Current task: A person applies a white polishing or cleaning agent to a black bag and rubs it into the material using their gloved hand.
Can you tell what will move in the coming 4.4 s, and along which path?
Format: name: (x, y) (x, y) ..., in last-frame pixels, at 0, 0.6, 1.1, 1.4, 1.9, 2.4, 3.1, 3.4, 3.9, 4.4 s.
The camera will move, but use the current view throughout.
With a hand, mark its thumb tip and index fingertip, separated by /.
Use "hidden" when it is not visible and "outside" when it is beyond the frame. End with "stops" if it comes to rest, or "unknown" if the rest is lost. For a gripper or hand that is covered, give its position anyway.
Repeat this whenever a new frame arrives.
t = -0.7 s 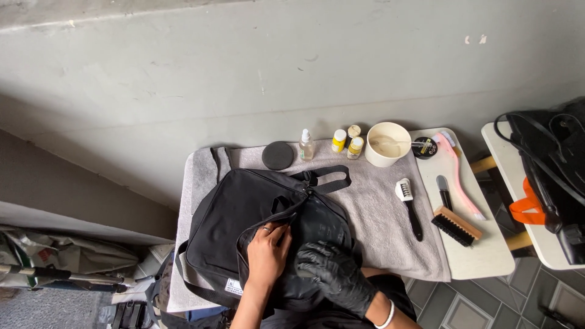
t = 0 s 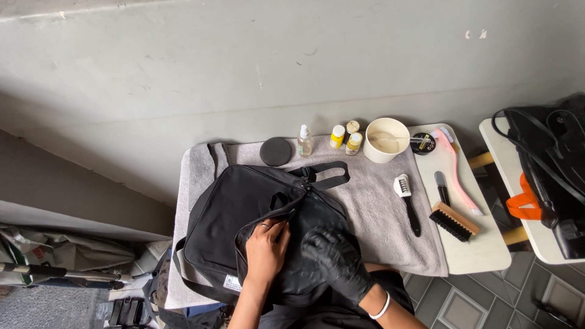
right hand: (307, 255)/(300, 251) (315, 247)/(302, 236) (320, 246)/(301, 235) (295, 263)/(291, 258) (301, 245)/(296, 238) (318, 242)/(306, 231) (320, 248)/(312, 241) (297, 247)/(288, 240) (322, 251)/(313, 242) (302, 267)/(293, 262)

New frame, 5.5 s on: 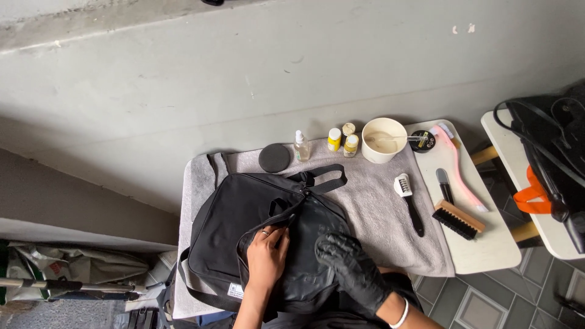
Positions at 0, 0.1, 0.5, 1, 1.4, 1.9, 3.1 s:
right hand: (326, 261)/(315, 252) (324, 251)/(316, 241) (303, 249)/(291, 238) (325, 246)/(313, 236) (302, 253)/(290, 240) (322, 251)/(310, 241) (312, 262)/(300, 252)

